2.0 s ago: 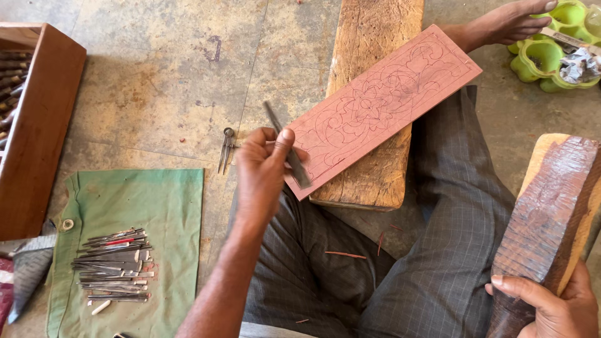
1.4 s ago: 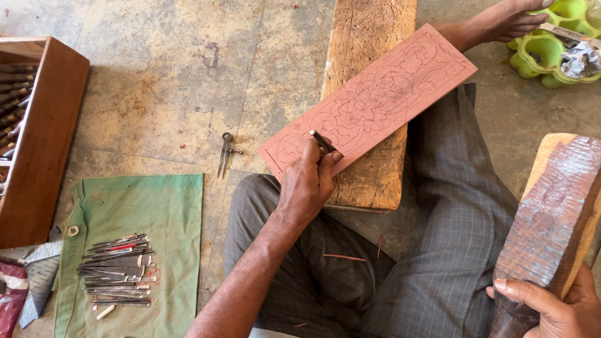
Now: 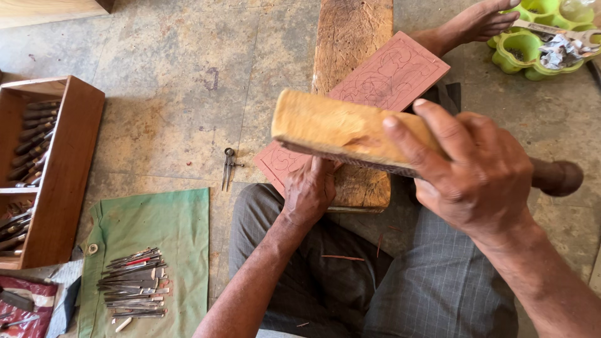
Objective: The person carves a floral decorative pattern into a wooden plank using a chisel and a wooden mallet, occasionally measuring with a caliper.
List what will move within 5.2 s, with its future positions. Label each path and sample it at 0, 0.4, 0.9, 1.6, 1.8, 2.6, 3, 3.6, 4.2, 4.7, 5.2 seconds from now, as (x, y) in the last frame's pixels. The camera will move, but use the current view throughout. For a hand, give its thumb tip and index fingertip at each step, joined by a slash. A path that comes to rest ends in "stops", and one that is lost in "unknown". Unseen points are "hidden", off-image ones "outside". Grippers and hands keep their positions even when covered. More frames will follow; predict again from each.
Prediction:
flat steel chisel: hidden (324, 153) (327, 151) (332, 148) (333, 148) (332, 139) (340, 141) (338, 131) (341, 128) (343, 126) (345, 125)
two-tone wooden mallet: (385, 139) (401, 127) (370, 139) (416, 112) (417, 87) (436, 116) (407, 94) (442, 114) (404, 124) (450, 105) (413, 118)
left hand: (325, 171)/(327, 156) (331, 163)/(322, 159) (333, 167)/(330, 162) (339, 155)/(331, 149) (340, 156)/(332, 148) (339, 149)/(330, 139) (339, 152)/(337, 144) (341, 145)/(335, 136) (340, 144)/(338, 141) (347, 136)/(339, 133) (348, 142)/(347, 125)
right hand: (418, 150)/(394, 119) (431, 153)/(442, 106) (402, 143)/(395, 122) (449, 146)/(471, 97) (440, 135)/(496, 82) (461, 152)/(489, 107) (428, 145)/(451, 111) (464, 157)/(494, 101) (423, 150)/(431, 107) (473, 153)/(518, 92) (440, 131)/(465, 96)

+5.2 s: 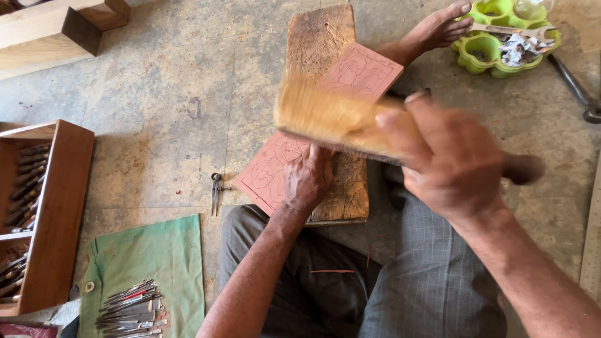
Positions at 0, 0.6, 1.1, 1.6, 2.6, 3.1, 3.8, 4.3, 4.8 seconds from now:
flat steel chisel: (321, 138) (323, 136) (332, 137) (326, 129) (333, 122) (269, 157) (299, 154) (310, 163) (308, 155)
two-tone wooden mallet: (371, 127) (417, 92) (388, 121) (414, 112) (425, 114) (537, 198) (446, 174) (340, 135) (360, 109)
left hand: (325, 154)/(322, 138) (329, 145)/(320, 138) (328, 145)/(326, 138) (333, 136)/(324, 137) (333, 130)/(328, 130) (282, 163)/(277, 163) (306, 167)/(300, 173) (313, 168)/(307, 169) (313, 163)/(306, 168)
right hand: (401, 136)/(409, 103) (443, 129)/(474, 85) (416, 148)/(409, 105) (440, 149)/(459, 93) (450, 159)/(461, 100) (520, 307)/(514, 259) (436, 232)/(466, 164) (378, 159)/(358, 117) (396, 151)/(404, 89)

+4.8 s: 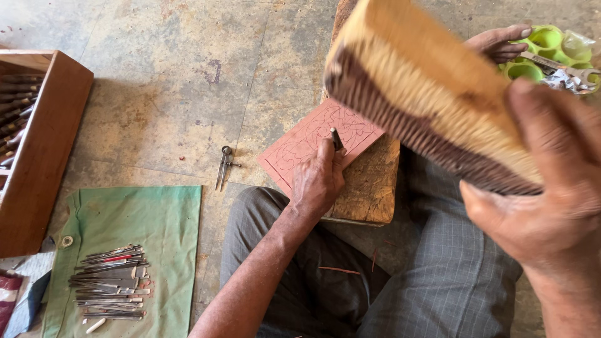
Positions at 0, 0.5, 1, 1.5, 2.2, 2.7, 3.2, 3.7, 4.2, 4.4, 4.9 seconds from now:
flat steel chisel: (337, 142) (341, 138) (350, 132) (346, 130) (351, 123) (356, 119) (364, 116) (364, 115) (364, 112) (364, 114) (370, 117)
two-tone wooden mallet: (441, 103) (417, 129) (479, 72) (437, 122) (434, 120) (506, 72) (452, 108) (511, 76) (457, 107) (470, 97) (443, 115)
left hand: (341, 151)/(332, 155) (341, 150)/(335, 156) (352, 145)/(343, 147) (353, 141)/(341, 145) (352, 134)/(351, 132) (361, 131)/(350, 133) (357, 129)/(354, 137) (363, 127)/(357, 130) (365, 124)/(358, 126) (369, 125)/(360, 127) (366, 129)/(360, 132)
right hand: (460, 155)/(517, 91) (453, 171)/(455, 118) (448, 142)/(512, 86) (454, 162)/(487, 108) (462, 158)/(473, 112) (491, 138)/(583, 59) (473, 148)/(512, 97) (489, 138)/(567, 88) (469, 149)/(511, 94) (480, 147)/(536, 82) (467, 156)/(479, 102)

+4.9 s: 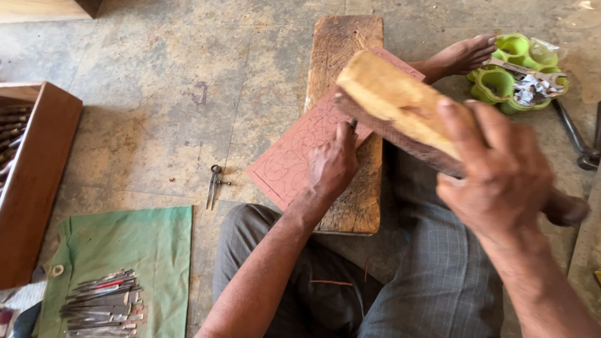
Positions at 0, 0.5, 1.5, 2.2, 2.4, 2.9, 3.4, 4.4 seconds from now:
flat steel chisel: (353, 125) (306, 137) (323, 150) (327, 150) (332, 148) (333, 145) (337, 138) (340, 130)
two-tone wooden mallet: (418, 120) (530, 205) (481, 202) (418, 144) (425, 141) (389, 136) (432, 134) (435, 131)
left hand: (350, 137)/(345, 139) (314, 148)/(306, 147) (329, 161)/(320, 161) (330, 160)/(323, 162) (334, 158)/(328, 155) (333, 152)/(330, 151) (339, 148)/(332, 152) (345, 140)/(337, 143)
right hand: (444, 157)/(448, 106) (496, 273)/(510, 244) (464, 260)/(511, 206) (448, 181)/(460, 131) (449, 183)/(473, 130) (413, 164)/(422, 122) (451, 176)/(488, 127) (451, 171)/(483, 119)

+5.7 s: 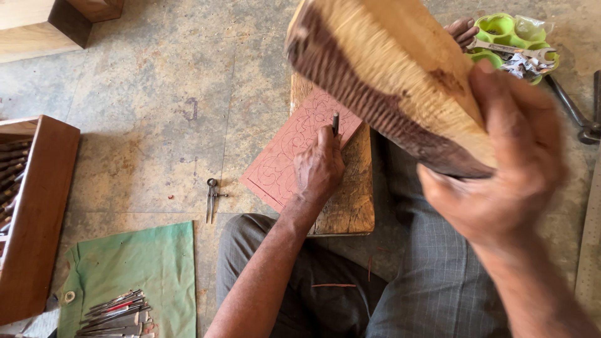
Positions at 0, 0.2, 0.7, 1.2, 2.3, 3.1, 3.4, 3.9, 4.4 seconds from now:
flat steel chisel: (335, 125) (336, 130) (336, 128) (338, 124) hidden (350, 107) (352, 113) (337, 115) (351, 155)
two-tone wooden mallet: (408, 84) (385, 115) (412, 124) (429, 112) (421, 114) (447, 60) (413, 102) (531, 215) (540, 225)
left hand: (336, 137)/(331, 141) (335, 136)/(332, 140) (341, 134)/(333, 136) (342, 130)/(334, 133) (348, 119)/(341, 122) (350, 119)/(345, 125) (350, 120)/(348, 115) (342, 129)/(337, 130) (358, 167)/(345, 168)
right hand: (415, 130)/(458, 85) (414, 141)/(408, 98) (444, 169)/(455, 107) (447, 160)/(482, 100) (451, 162)/(475, 96) (445, 115)/(501, 67) (443, 141)/(442, 84) (493, 290)/(512, 247) (506, 293)/(516, 248)

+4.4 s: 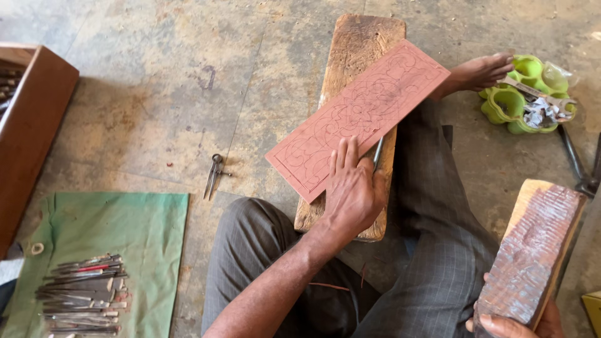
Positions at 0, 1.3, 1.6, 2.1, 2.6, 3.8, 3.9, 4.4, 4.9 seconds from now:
pink wooden plank with floral pattern: (358, 120) (352, 120) (353, 122) (362, 118) (349, 130) (355, 156) stops
flat steel chisel: (377, 155) (352, 215) (354, 184) (269, 165) (256, 122) (281, 122) (297, 126) (339, 141) (337, 145)
two-tone wooden mallet: (529, 258) (549, 254) (549, 259) (563, 264) (589, 281) (551, 271) (549, 271) (552, 271) (543, 268)
left hand: (382, 168)/(368, 166) (342, 238)/(335, 242) (357, 191)/(347, 183) (306, 166)/(275, 169) (264, 135)/(253, 115) (285, 127)/(285, 126) (297, 130)/(299, 129) (333, 152)/(329, 144) (327, 155)/(329, 151)
right hand: (485, 315)/(500, 275) (509, 304)/(537, 265) (510, 310)/(522, 279) (521, 316)/(534, 286) (514, 318)/(528, 287) (499, 308)/(517, 277) (499, 309)/(517, 277) (500, 310)/(521, 278) (496, 307)/(520, 276)

